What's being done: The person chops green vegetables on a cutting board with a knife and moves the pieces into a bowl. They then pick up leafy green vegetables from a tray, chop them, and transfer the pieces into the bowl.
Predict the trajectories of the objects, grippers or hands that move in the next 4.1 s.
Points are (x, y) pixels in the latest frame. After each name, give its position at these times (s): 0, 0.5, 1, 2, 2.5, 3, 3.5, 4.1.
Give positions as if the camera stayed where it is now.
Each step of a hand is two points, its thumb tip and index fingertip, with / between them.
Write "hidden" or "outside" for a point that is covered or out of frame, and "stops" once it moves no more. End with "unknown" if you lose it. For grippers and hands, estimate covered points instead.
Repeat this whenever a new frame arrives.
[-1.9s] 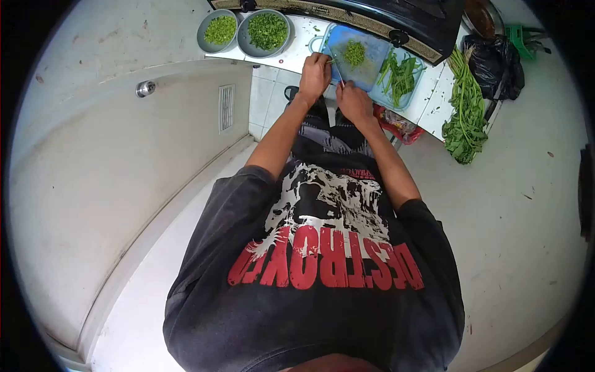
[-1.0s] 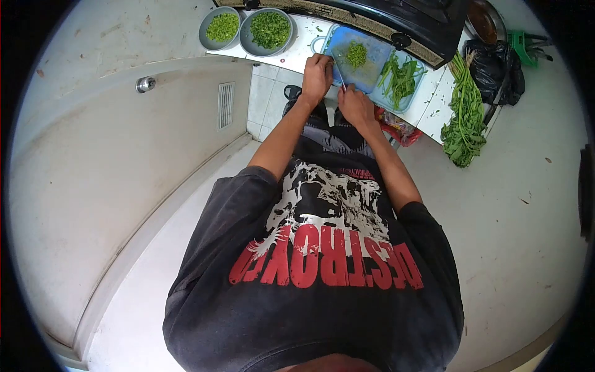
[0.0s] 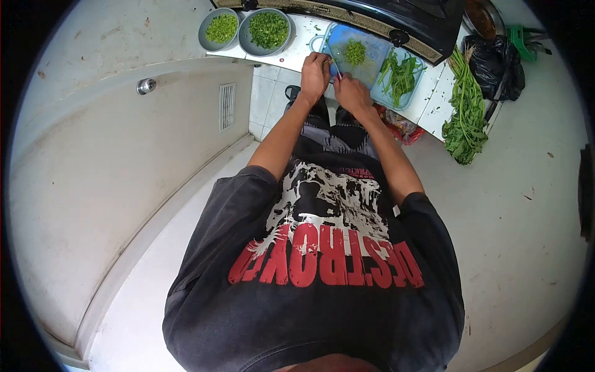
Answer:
red-handled kitchen knife: (337, 68) (339, 72) (347, 78) (335, 67) (334, 64) (345, 69) (338, 75) (338, 74)
right hand: (336, 78)/(346, 83) (338, 85)/(349, 89) (346, 97)/(356, 101) (335, 81)/(345, 84) (335, 78)/(345, 82) (342, 84)/(352, 87) (338, 90)/(348, 93) (337, 89)/(347, 94)

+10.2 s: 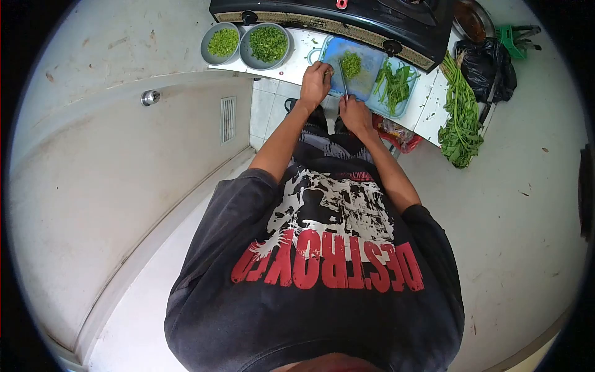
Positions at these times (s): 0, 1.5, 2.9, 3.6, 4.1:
red-handled kitchen knife: (345, 86) (341, 82) (336, 82) (341, 85) (334, 78)
right hand: (341, 99)/(349, 105) (339, 95)/(348, 101) (335, 93)/(343, 98) (340, 99)/(349, 104) (333, 90)/(342, 95)

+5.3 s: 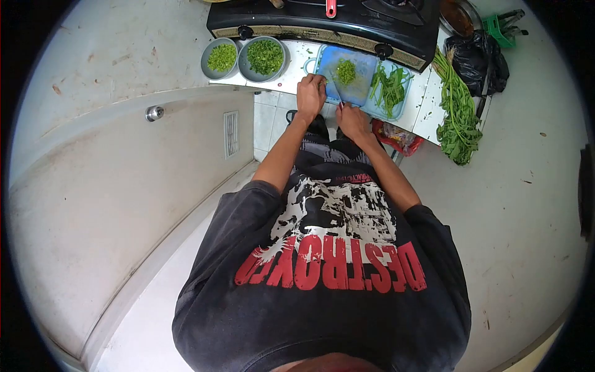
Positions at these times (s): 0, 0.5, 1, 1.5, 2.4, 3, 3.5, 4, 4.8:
red-handled kitchen knife: (338, 95) (330, 89) (334, 96) (330, 89) (326, 84) (335, 98) (335, 92) (327, 85) (332, 90)
right hand: (338, 108)/(346, 111) (331, 102)/(340, 105) (334, 109)/(343, 112) (332, 103)/(341, 107) (327, 95)/(337, 99) (337, 111)/(346, 114) (336, 106)/(346, 109) (327, 97)/(336, 100) (332, 102)/(342, 105)

